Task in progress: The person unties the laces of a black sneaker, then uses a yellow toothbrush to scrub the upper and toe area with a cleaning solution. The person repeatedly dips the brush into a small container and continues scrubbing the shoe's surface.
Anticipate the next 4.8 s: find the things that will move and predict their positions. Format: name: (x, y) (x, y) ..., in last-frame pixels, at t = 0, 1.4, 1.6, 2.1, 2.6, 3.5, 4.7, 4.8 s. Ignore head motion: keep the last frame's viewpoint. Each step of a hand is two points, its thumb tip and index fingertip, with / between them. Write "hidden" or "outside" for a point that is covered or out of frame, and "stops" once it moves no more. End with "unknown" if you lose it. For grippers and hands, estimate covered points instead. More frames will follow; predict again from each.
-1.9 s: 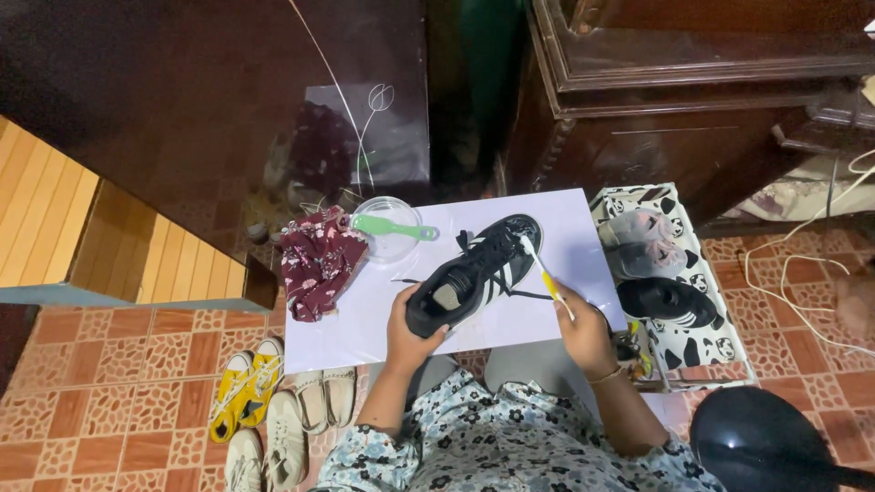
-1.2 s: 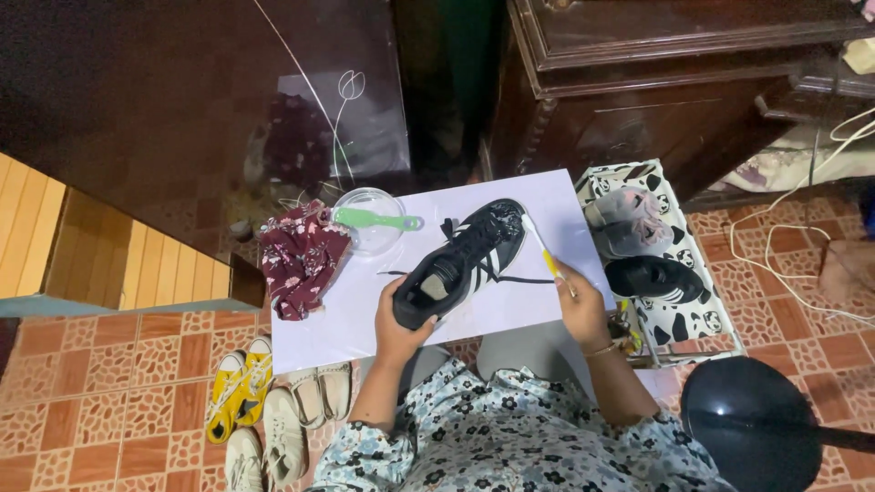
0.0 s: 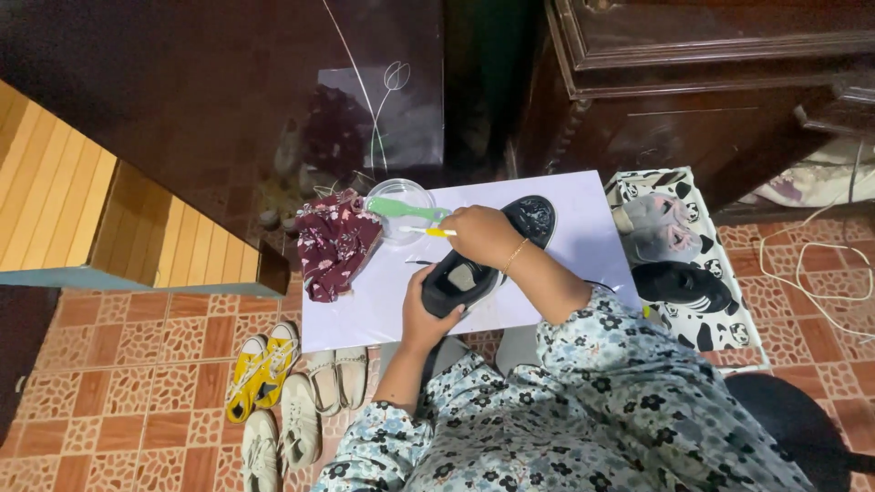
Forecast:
yellow and white toothbrush: (437, 232) (440, 216) (486, 205) (553, 274) (569, 255) (586, 237) (592, 218) (569, 213)
left hand: (465, 306)/(435, 266) (452, 297)/(429, 260) (443, 287)/(422, 256) (426, 278)/(404, 258) stops
right hand: (450, 234)/(442, 231) (456, 222)/(454, 219) (506, 226)/(496, 214) (573, 298)/(556, 277) (587, 281)/(577, 267) (601, 258)/(591, 241) (599, 239)/(591, 217) (578, 233)/(571, 212)

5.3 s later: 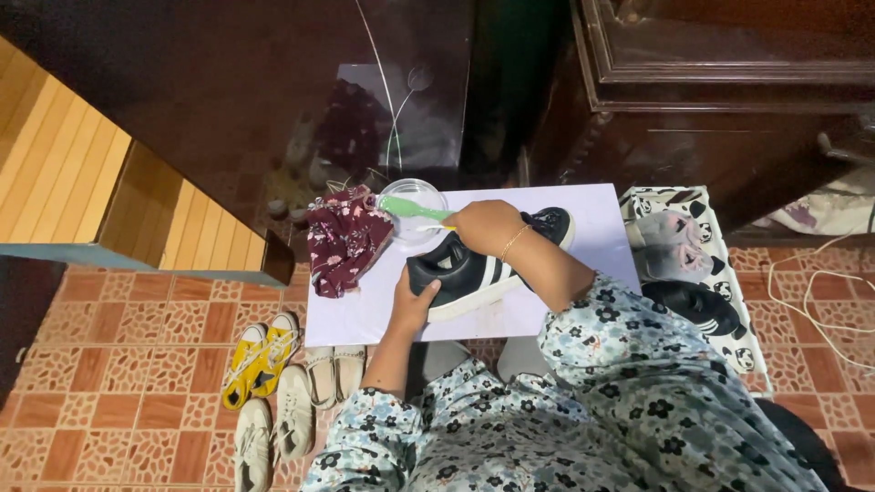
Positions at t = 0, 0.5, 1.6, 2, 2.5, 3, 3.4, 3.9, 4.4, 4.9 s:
black sneaker with white stripes: (481, 268) (480, 266) (489, 266) (486, 266) (492, 266) (497, 271) (500, 269) (502, 270) (504, 271) (512, 275)
yellow and white toothbrush: (448, 227) (446, 223) (585, 269) (593, 274) (566, 283) (583, 284) (566, 303) (589, 292) (581, 298) (620, 269)
left hand: (442, 278)/(416, 254) (443, 276)/(416, 251) (444, 284)/(420, 256) (441, 284)/(419, 258) (445, 288)/(427, 257) (455, 300)/(438, 262) (460, 307)/(442, 265) (461, 313)/(443, 268) (465, 318)/(447, 269) (464, 327)/(470, 293)
right hand: (459, 229)/(450, 227) (458, 224)/(451, 226) (588, 283)/(584, 272) (595, 290)/(593, 286) (575, 299)/(573, 288) (592, 301)/(586, 284) (580, 320)/(570, 305) (600, 311)/(589, 292) (596, 308)/(580, 295) (622, 285)/(615, 260)

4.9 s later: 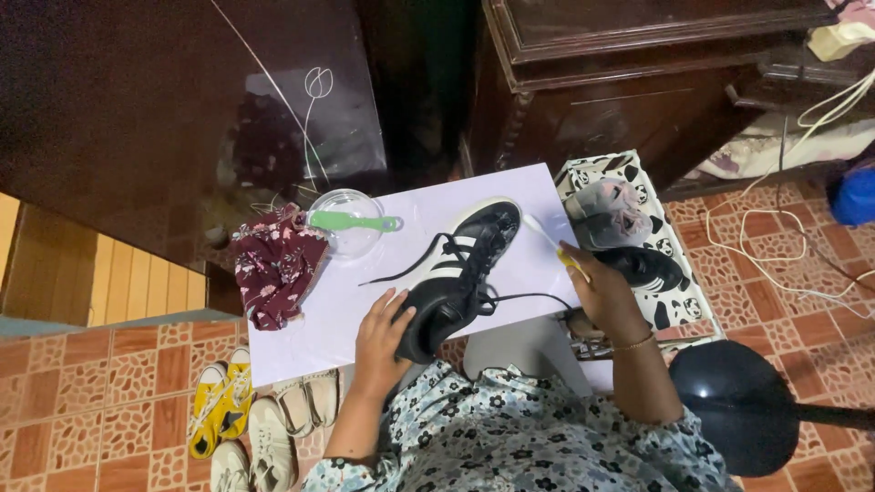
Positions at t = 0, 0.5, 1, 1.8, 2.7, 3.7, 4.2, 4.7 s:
yellow and white toothbrush: (562, 254) (511, 248) (492, 239) (388, 226) (535, 250) (517, 252) (491, 254) (546, 242)
left hand: (419, 338)/(417, 305) (413, 330)/(420, 316) stops
right hand: (566, 269)/(556, 245) (521, 262)/(514, 244) (504, 257)/(502, 236) (410, 224)/(403, 220) (537, 268)/(532, 241) (524, 273)/(517, 248) (505, 280)/(494, 259) (549, 260)/(546, 234)

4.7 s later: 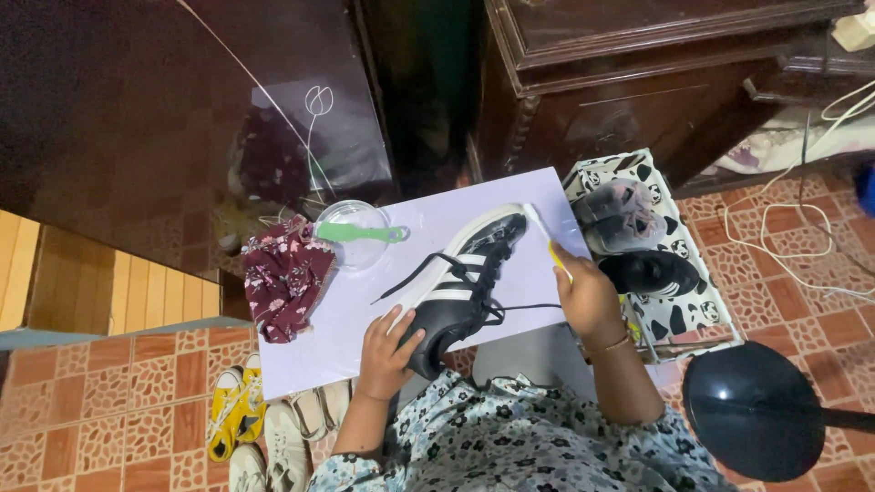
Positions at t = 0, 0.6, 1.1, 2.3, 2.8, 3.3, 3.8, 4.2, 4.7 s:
yellow and white toothbrush: (554, 250) (541, 244) (503, 268) (518, 281) (535, 264) (501, 275) (470, 299) (500, 283) (540, 231)
right hand: (556, 268)/(553, 241) (540, 264)/(539, 237) (515, 293)/(506, 270) (526, 303)/(517, 286) (541, 288)/(535, 262) (515, 298)/(510, 285) (489, 318)/(474, 299) (517, 301)/(503, 284) (551, 253)/(542, 231)

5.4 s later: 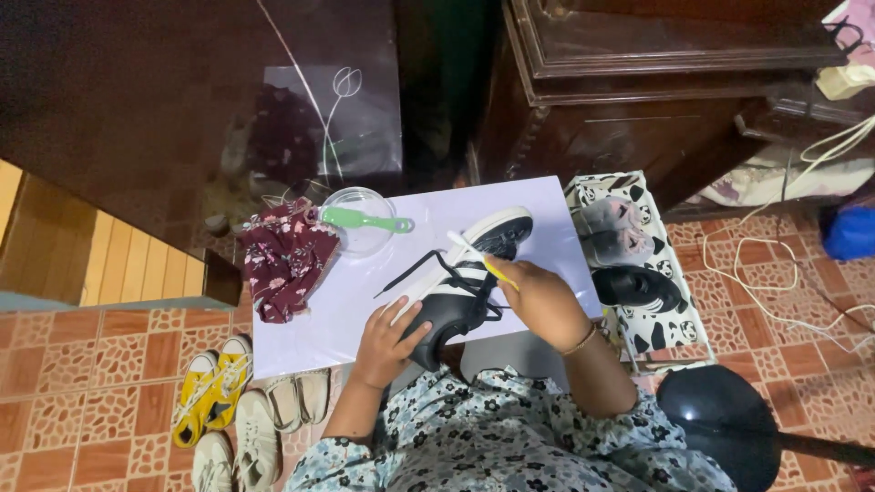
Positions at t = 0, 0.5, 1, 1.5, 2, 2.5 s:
black sneaker with white stripes: (462, 283) (448, 295) (458, 286) (466, 283) stops
yellow and white toothbrush: (489, 265) (387, 237) (461, 226) (547, 264) (536, 264) (497, 283)
right hand: (501, 283)/(489, 259) (404, 240)/(396, 235) (478, 251)/(459, 227) (553, 277)/(545, 254) (543, 269)/(545, 264) (509, 294)/(503, 280)

